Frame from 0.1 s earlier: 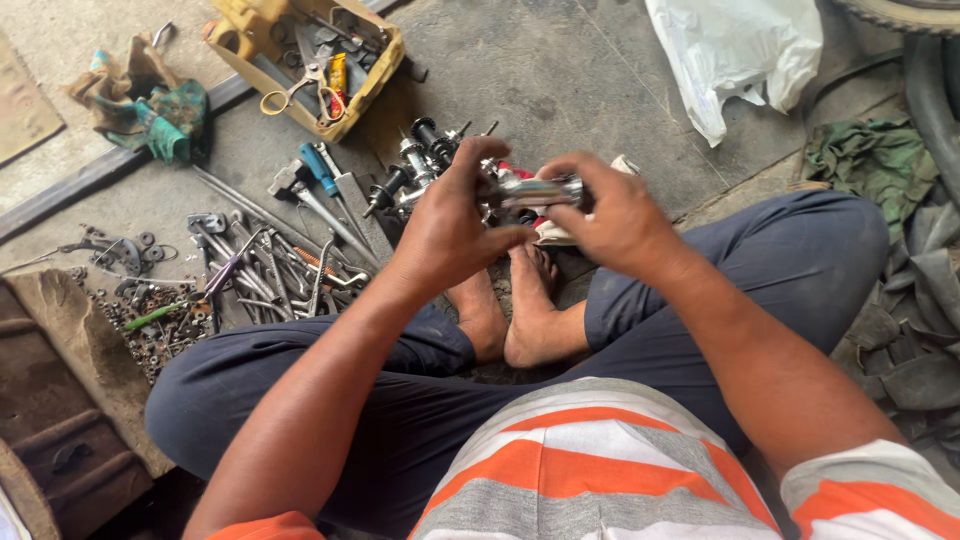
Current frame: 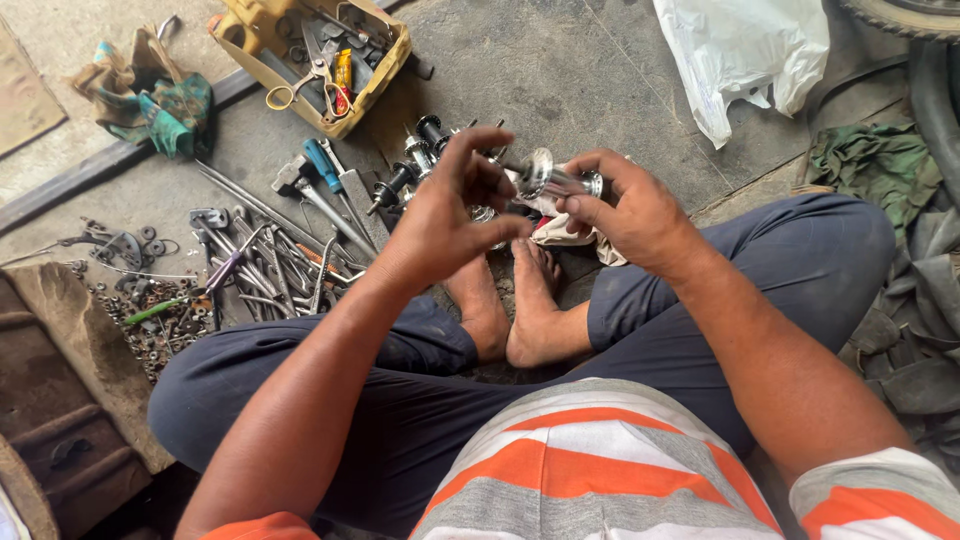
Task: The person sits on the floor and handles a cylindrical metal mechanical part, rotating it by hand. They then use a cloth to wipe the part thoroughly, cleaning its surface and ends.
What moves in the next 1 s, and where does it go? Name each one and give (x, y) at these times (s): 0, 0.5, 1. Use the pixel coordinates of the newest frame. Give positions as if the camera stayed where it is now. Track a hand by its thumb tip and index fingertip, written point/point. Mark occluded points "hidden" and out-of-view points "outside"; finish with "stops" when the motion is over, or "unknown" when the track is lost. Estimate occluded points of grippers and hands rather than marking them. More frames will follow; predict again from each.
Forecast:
shiny metal bicycle hub: (561, 180) (538, 196) (546, 196)
left hand: (529, 234)/(507, 145) (496, 175)/(501, 161) (500, 182)/(499, 182)
right hand: (562, 207)/(561, 170) (553, 205)/(536, 205) (552, 212)/(552, 201)

